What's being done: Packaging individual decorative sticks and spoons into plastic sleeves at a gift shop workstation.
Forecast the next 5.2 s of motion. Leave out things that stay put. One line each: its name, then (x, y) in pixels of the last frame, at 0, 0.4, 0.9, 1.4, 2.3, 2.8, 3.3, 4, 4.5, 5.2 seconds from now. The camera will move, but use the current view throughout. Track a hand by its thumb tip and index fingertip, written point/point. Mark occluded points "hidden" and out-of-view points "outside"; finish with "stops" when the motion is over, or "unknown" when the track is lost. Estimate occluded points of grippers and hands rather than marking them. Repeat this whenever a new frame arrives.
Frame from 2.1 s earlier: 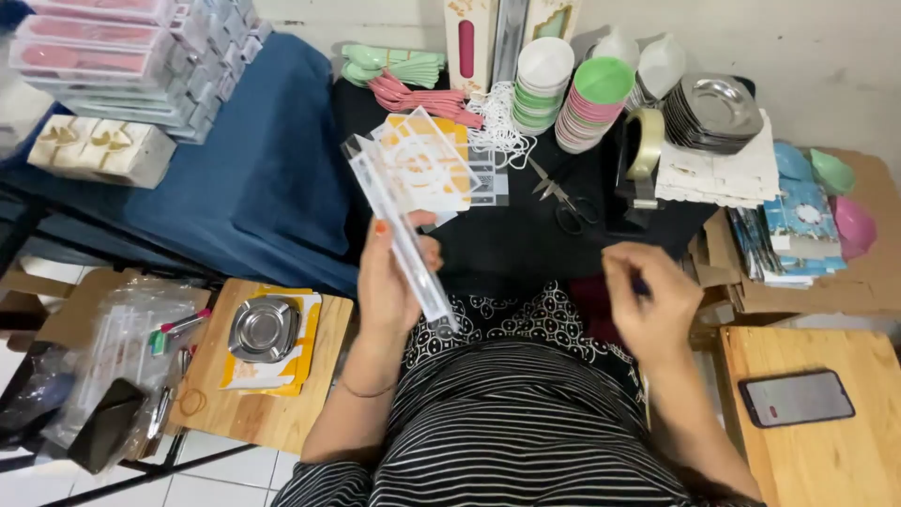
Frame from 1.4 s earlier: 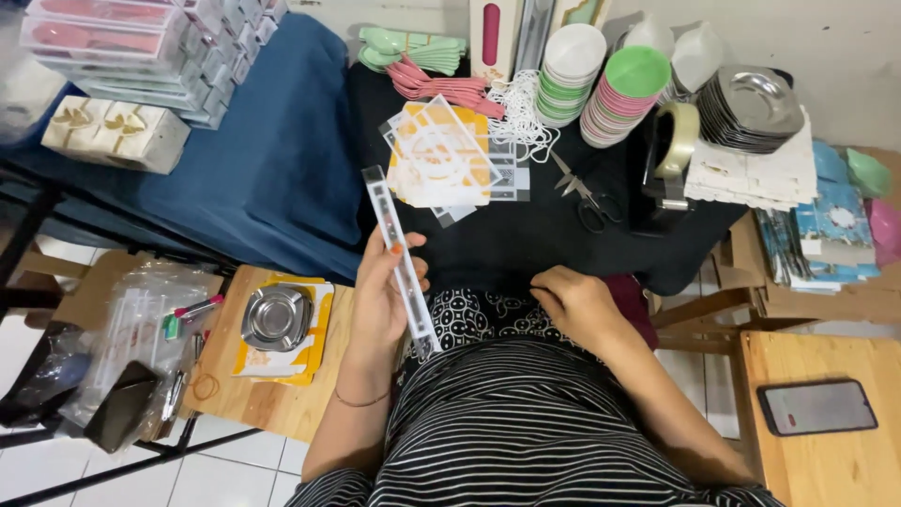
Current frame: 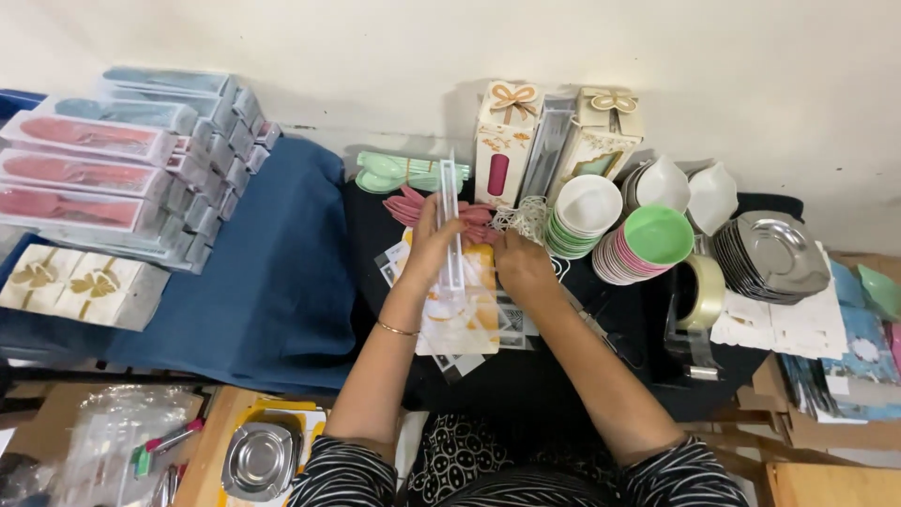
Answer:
clear plastic sleeve box with white edges: (450, 228) (450, 225) (458, 302) (487, 455) (430, 474) (421, 474) outside outside outside outside
pink plastic utensil stick: hidden (529, 279) (672, 462) (636, 456) outside outside outside outside outside outside
left hand: (456, 220)/(447, 195) (463, 225)/(455, 201) (431, 284)/(474, 244) (478, 437)/(497, 385) (399, 490)/(390, 402) (383, 480)/(376, 401) outside/(441, 430) outside/(495, 440) outside/(514, 450) outside/(530, 442)
right hand: (504, 249)/(506, 252) (571, 301)/(568, 312) (717, 433)/(700, 420) (635, 404)/(642, 376) outside outside outside outside outside outside

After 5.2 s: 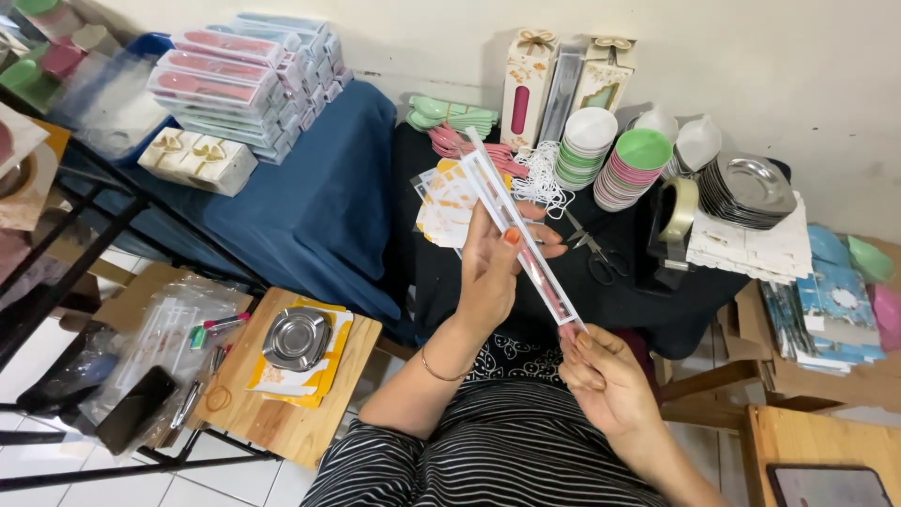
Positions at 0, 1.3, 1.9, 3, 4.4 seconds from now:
clear plastic sleeve box with white edges: (518, 232) (438, 212) (420, 245) (500, 245) (481, 248)
pink plastic utensil stick: (542, 283) (553, 310) (534, 175) (533, 190) (533, 190)
left hand: (514, 231)/(516, 193) (433, 201)/(425, 173) (414, 224)/(411, 223) (481, 230)/(479, 213) (476, 229)/(501, 220)
right hand: (579, 339)/(563, 336) (601, 342)/(591, 326) (557, 198)/(547, 191) (581, 313)/(574, 297) (555, 336)/(558, 311)

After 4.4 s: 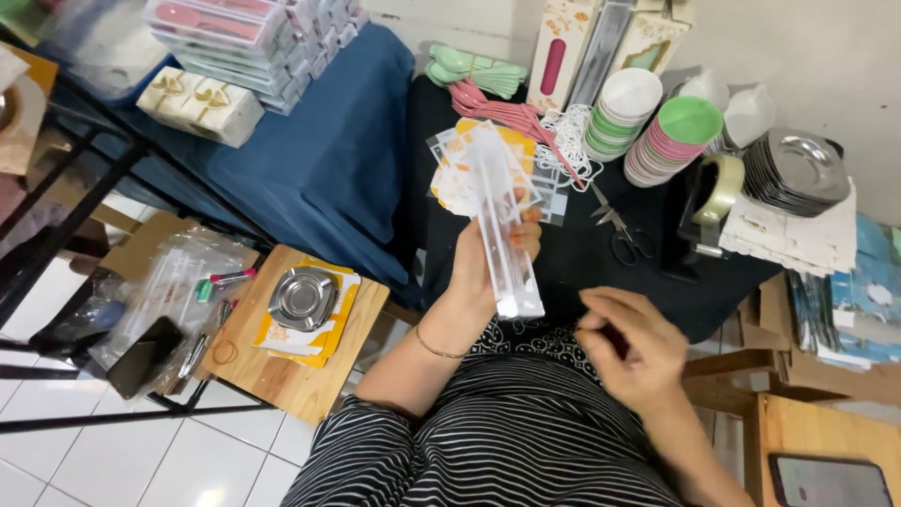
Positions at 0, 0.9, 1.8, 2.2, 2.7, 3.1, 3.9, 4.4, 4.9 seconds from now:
clear plastic sleeve box with white edges: (503, 223) (570, 315) (575, 331) (576, 329) (555, 315) (541, 308) (552, 307) (559, 349) (576, 344)
left hand: (499, 201)/(527, 193) (514, 318)/(467, 214) (592, 355)/(600, 271) (594, 352)/(608, 279) (576, 325)/(602, 268) (573, 314)/(604, 267) (580, 316)/(607, 268) (572, 364)/(617, 310) (618, 332)/(635, 269)
right hand: (578, 323)/(585, 298) (619, 312)/(640, 278) (609, 308)/(615, 307) (609, 306)/(610, 298) (610, 300)/(618, 296) (617, 297)/(623, 294) (652, 292)/(639, 290) (643, 310)/(634, 308) (641, 304)/(636, 302)

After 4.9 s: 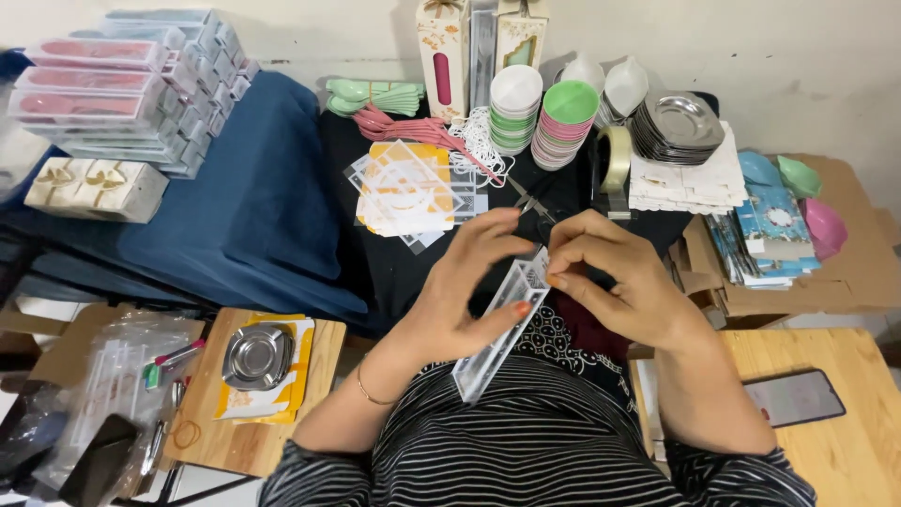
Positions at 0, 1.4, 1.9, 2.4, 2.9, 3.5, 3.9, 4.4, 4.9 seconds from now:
clear plastic sleeve box with white edges: (501, 327) (487, 337) (479, 327) (476, 323) (490, 310) (482, 331) (497, 311) (493, 335) (495, 336)
left hand: (534, 305)/(534, 242) (516, 317)/(506, 246) (520, 341)/(519, 274) (512, 329)/(506, 265) (521, 330)/(510, 266) (500, 316)/(496, 252) (520, 314)/(517, 280) (495, 294)/(518, 293) (490, 292)/(510, 292)
right hand: (552, 274)/(548, 273) (528, 287)/(529, 294) (526, 292)/(518, 280) (533, 293)/(522, 287) (541, 292)/(529, 291) (546, 290)/(531, 286) (553, 281)/(534, 279) (542, 279)/(526, 285) (543, 281)/(527, 286)

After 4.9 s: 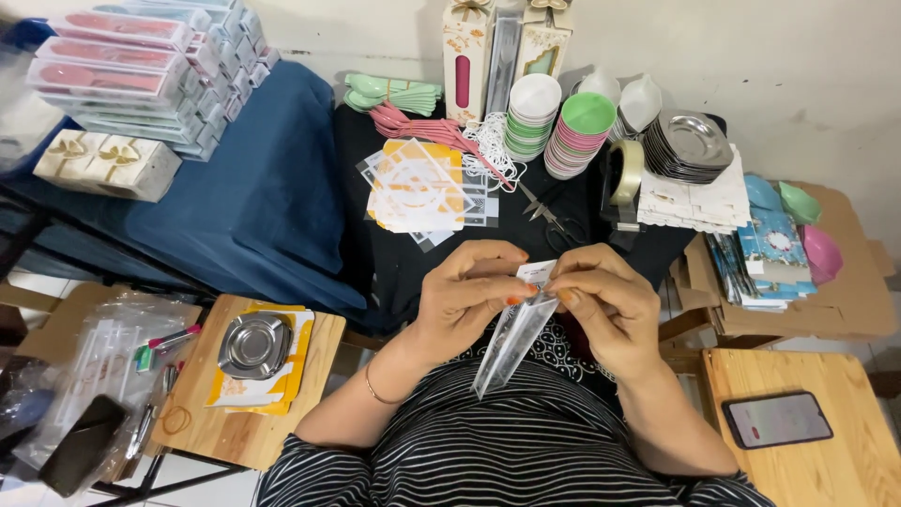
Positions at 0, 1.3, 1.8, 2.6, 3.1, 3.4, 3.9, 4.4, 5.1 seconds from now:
clear plastic sleeve box with white edges: (514, 332) (507, 334) (507, 333) (507, 330) (519, 314) (525, 287) (522, 305) (510, 318) (519, 303)
left hand: (513, 289)/(532, 290) (506, 293)/(522, 292) (519, 308)/(522, 289) (516, 299)/(524, 292) (517, 290)/(520, 268) (533, 299)/(541, 274) (534, 340)/(536, 260) (540, 305)/(544, 256) (541, 319)/(533, 280)
right hand: (564, 281)/(548, 286) (540, 298)/(534, 289) (543, 294)/(536, 284) (537, 292)/(533, 285) (552, 294)/(559, 282) (546, 284)/(556, 275) (565, 295)/(563, 286) (551, 296)/(547, 282) (554, 307)/(543, 299)

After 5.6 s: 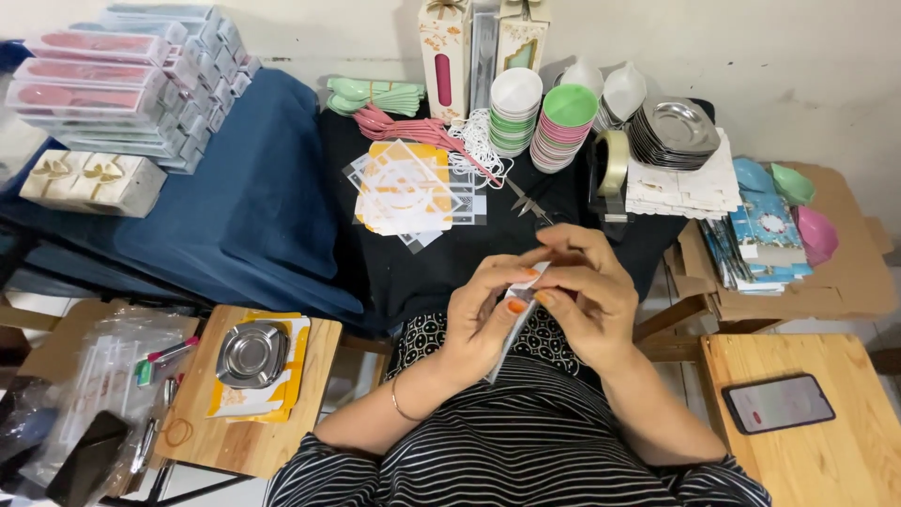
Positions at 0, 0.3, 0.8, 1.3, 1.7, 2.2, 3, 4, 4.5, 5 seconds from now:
clear plastic sleeve box with white edges: (512, 324) (522, 333) (516, 330) (518, 330) (519, 327) (520, 326) (518, 331) (532, 239) (523, 234) (519, 246)
left hand: (521, 297)/(537, 273) (514, 285)/(531, 255) (510, 283)/(518, 271) (519, 286)/(520, 269) (518, 282)/(518, 271) (517, 278)/(519, 268) (526, 302)/(524, 275) (526, 301)/(526, 286) (524, 308)/(527, 289) (524, 311)/(528, 304)
right hand: (540, 284)/(530, 280) (538, 277)/(534, 273) (520, 294)/(559, 252) (521, 291)/(538, 280) (532, 285)/(533, 277) (547, 280)/(553, 273) (545, 286)/(543, 273) (539, 310)/(536, 288) (543, 311)/(536, 294) (542, 313)/(539, 302)

